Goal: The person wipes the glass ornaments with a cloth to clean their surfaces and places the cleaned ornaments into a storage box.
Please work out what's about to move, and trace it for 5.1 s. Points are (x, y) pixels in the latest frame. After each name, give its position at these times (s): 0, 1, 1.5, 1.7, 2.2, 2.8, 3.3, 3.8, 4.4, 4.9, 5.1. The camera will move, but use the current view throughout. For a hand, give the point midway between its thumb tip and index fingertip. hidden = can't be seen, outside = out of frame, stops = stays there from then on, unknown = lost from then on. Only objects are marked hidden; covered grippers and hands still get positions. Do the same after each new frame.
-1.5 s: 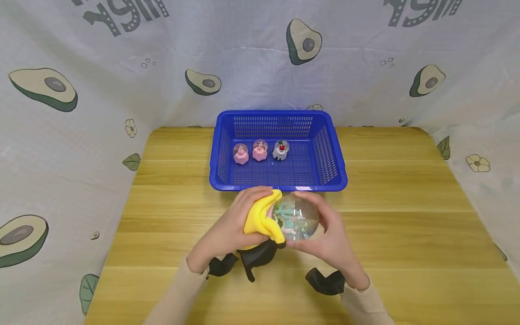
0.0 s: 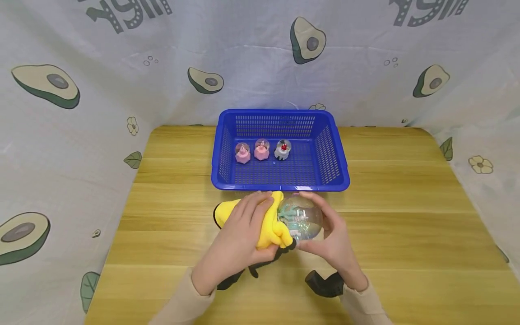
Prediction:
large snow globe with pink base: (292, 218) (295, 223) (294, 218) (293, 212) (292, 205) (294, 206) (293, 207) (296, 207) (291, 213) (296, 210) (296, 210)
right hand: (308, 220) (311, 226) (320, 217) (319, 214) (313, 220) (314, 222) (318, 214) (321, 206) (311, 218) (316, 210) (314, 211)

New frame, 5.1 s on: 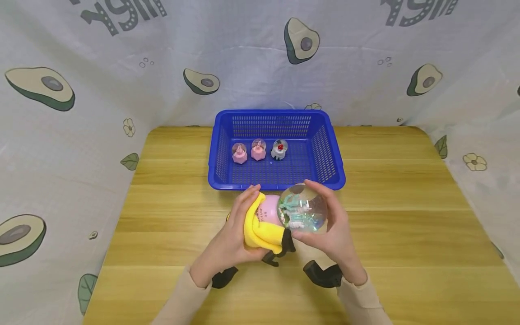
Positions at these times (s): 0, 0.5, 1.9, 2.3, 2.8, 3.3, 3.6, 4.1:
large snow globe with pink base: (292, 209) (294, 216) (306, 153) (303, 156) (300, 160) (300, 162) (300, 162) hidden
yellow and black cloth: (262, 233) (261, 237) (217, 236) (200, 239) (189, 246) (182, 243) (183, 242) hidden
left hand: (274, 224) (275, 223) (223, 225) (207, 225) (193, 228) (189, 222) (195, 218) unknown
right hand: (309, 209) (309, 213) (316, 144) (314, 147) (311, 151) stops

